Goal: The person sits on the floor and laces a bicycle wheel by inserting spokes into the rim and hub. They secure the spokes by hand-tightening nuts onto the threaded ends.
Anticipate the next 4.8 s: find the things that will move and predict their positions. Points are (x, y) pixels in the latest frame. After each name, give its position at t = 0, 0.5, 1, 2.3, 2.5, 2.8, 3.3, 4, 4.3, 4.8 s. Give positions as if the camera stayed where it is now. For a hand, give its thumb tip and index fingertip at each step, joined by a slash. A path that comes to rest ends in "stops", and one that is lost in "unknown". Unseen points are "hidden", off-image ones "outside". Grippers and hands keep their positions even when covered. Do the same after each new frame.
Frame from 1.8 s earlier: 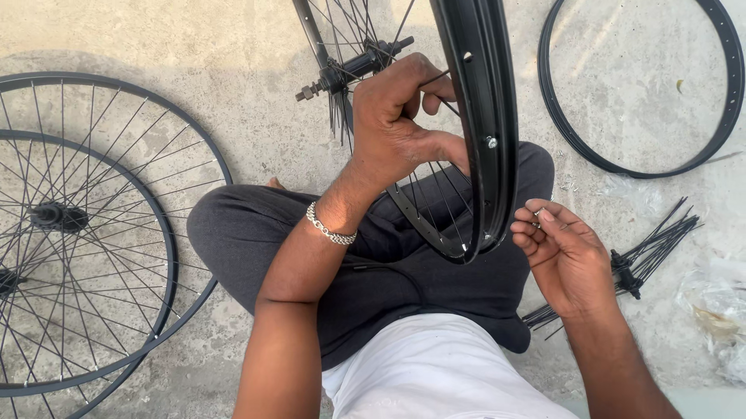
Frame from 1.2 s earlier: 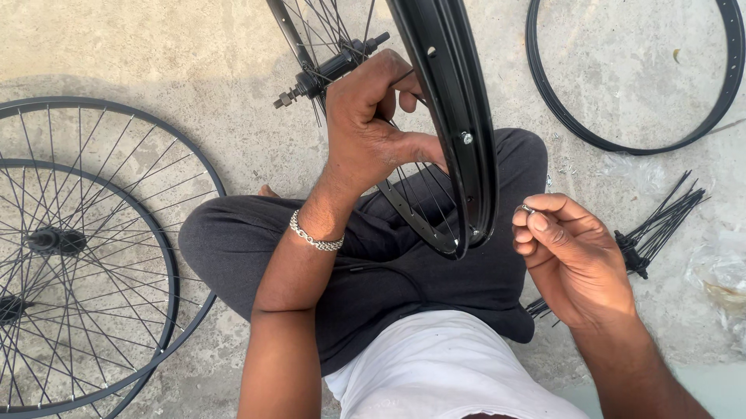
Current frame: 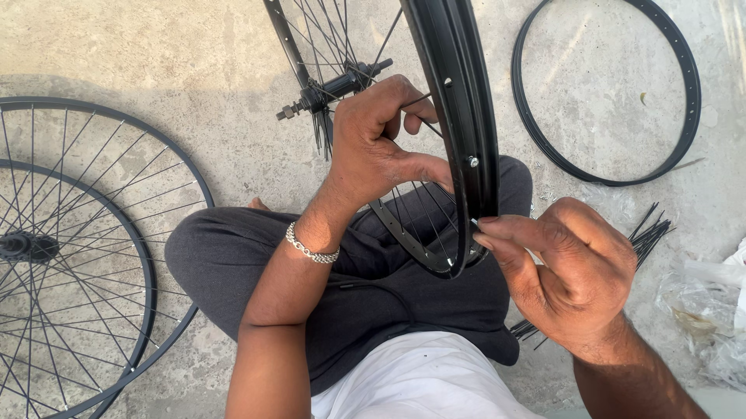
partly laced black bicycle wheel: (343, 85) (342, 86) (339, 86) (344, 87) (344, 87) (347, 89) (346, 90) (354, 91) stops
left hand: (452, 189)/(434, 120) (449, 188)/(433, 121) (449, 187)/(431, 121) (452, 189)/(433, 124) (453, 190)/(434, 127) (456, 189)/(432, 127) (462, 183)/(432, 131) (464, 179)/(438, 121) (466, 179)/(441, 114) (460, 205)/(441, 181)

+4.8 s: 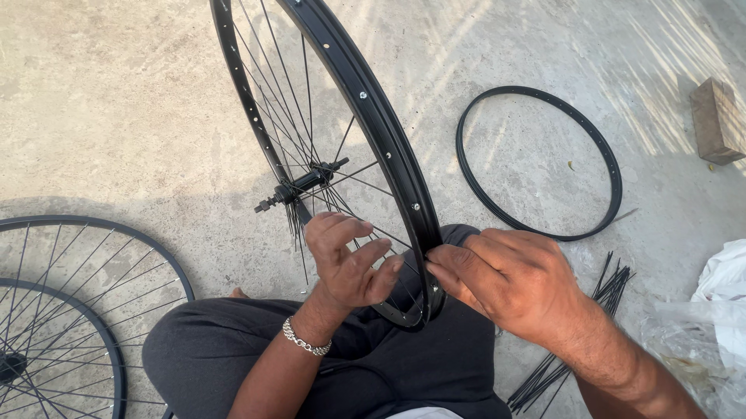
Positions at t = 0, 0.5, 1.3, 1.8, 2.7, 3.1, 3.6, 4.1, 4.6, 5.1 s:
partly laced black bicycle wheel: (308, 183) (312, 180) (328, 174) (356, 165) (333, 179) (315, 183) (306, 177) (326, 171) (359, 166) (378, 171)
left hand: (403, 253)/(384, 236) (418, 267)/(414, 259) (413, 265)/(410, 260) (386, 258)/(376, 235) (404, 274)/(398, 268) (419, 266)/(417, 260) (400, 261)/(405, 257) (404, 261)/(400, 258) (373, 257)/(368, 240) (373, 260)/(355, 235)
right hand: (430, 273)/(442, 257) (431, 280)/(432, 263) (432, 281)/(435, 257) (426, 257)/(434, 246) (432, 287)/(437, 271) (437, 285)/(436, 257) (432, 290)/(427, 263) (425, 274)/(428, 248) (421, 255)/(423, 236) (409, 254)/(424, 245)

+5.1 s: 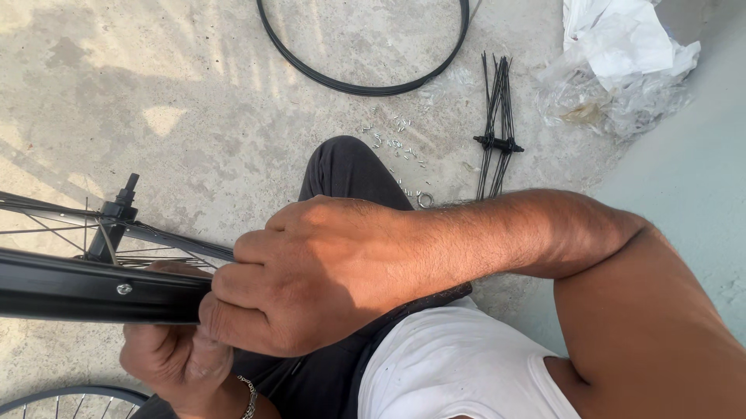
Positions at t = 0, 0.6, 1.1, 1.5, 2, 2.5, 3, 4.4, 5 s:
partly laced black bicycle wheel: (107, 242) (102, 246) (98, 245) (96, 242) (98, 245) (65, 277) (46, 299) (117, 262) (126, 252)
small silver spoke nut: hidden hidden hidden hidden hidden (265, 276) (252, 266) (270, 262) (267, 283)
left hand: (214, 325)/(196, 289) (218, 331)/(198, 290) (220, 330)/(203, 294) (221, 329)/(216, 293) (226, 318)/(210, 296) (252, 287)/(248, 282) (247, 278)/(244, 271) (200, 276)/(213, 278) (199, 259)/(194, 238)
right hand: (220, 318)/(229, 296) (220, 317)/(218, 301) (223, 318)/(225, 301) (225, 319)/(226, 298) (229, 316)/(218, 303) (354, 224)/(369, 223) (381, 267)/(374, 274) (293, 274)/(275, 286) (288, 293)/(272, 313)

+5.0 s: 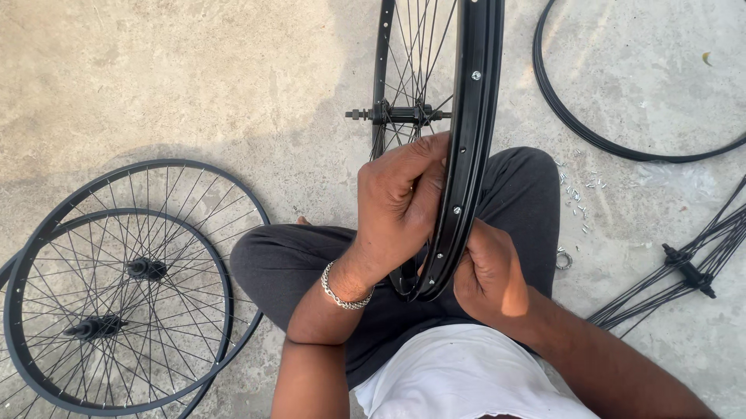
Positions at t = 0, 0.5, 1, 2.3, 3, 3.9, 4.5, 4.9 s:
partly laced black bicycle wheel: (404, 114) (366, 122) (355, 126) (342, 136) (356, 126) (353, 131) (352, 134) (355, 137)
small silver spoke nut: (458, 211) hidden hidden hidden (410, 200) (403, 206) (402, 208) (401, 212)
small silver spoke nut: hidden hidden (492, 174) (412, 152) hidden hidden hidden (394, 155)
left hand: (442, 154)/(455, 138) (426, 175)/(430, 145) (423, 177)/(423, 140) (423, 182)/(428, 143) (407, 146)/(410, 125) (397, 145)/(402, 140) (395, 142)/(400, 150) (398, 147)/(407, 153)
right hand: (454, 233)/(433, 235) (432, 244)/(432, 234) (501, 181)/(495, 168) (426, 157)/(422, 145) (406, 150)/(418, 136) (400, 165)/(408, 134) (398, 160)/(415, 139) (400, 170)/(418, 143)

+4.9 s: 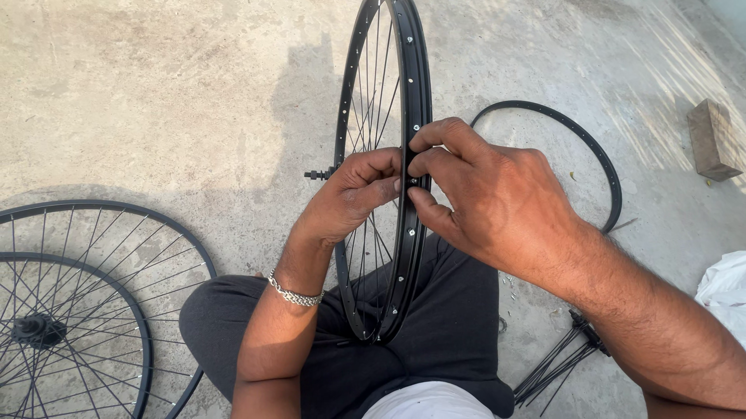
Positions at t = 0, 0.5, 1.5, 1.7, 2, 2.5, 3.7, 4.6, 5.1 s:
partly laced black bicycle wheel: (375, 172) (378, 176) (380, 176) (378, 178) (375, 179) (377, 179) (368, 166) (333, 173) (335, 156)
small silver spoke nut: (411, 233) (413, 235) (412, 235) (410, 237) (407, 236) (408, 237) (396, 227) hidden hidden
small silver spoke nut: (414, 182) hidden hidden hidden (408, 187) hidden (392, 175) hidden hidden
left hand: (406, 183)/(410, 190) (405, 182)/(401, 191) (405, 188)/(402, 194) (400, 185)/(406, 197) (400, 187)/(400, 194) (396, 188)/(401, 195) (385, 176)/(393, 184) (357, 110)/(356, 115) (332, 123)/(331, 129)
right hand: (418, 193)/(433, 172) (414, 188)/(432, 174) (414, 190)/(429, 174) (413, 189)/(426, 178) (409, 190)/(421, 176) (406, 190)/(419, 173) (398, 349)/(410, 274) (317, 333)/(313, 326) (391, 297)/(396, 300)

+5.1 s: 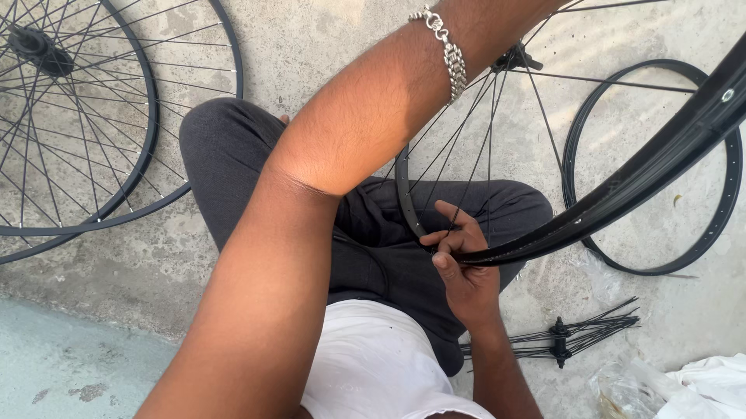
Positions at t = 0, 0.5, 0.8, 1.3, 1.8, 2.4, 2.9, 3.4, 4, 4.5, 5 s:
partly laced black bicycle wheel: (507, 54) (506, 36) (486, 41) (484, 44) (487, 44) (493, 46) (487, 46) (557, 64) (508, 68) (489, 82) (467, 159)
left hand: outside/(520, 6) (487, 17)/(479, 18) (451, 129)/(425, 151) (432, 98)/(447, 76) (445, 63)/(454, 51) (454, 152)/(444, 141) (587, 145)/(583, 136) (607, 115)/(591, 122) (562, 152)/(577, 173) (541, 145)/(545, 166) (473, 139)/(489, 132)
right hand: (437, 258)/(437, 259) (437, 235)/(444, 227) (436, 227)/(444, 208) (435, 233)/(434, 227) (431, 236)/(430, 230) (435, 236)/(437, 230) (428, 238)/(427, 247) (422, 258)/(444, 206) (475, 227)/(447, 197) (474, 277)/(470, 216) (518, 248)/(531, 229)

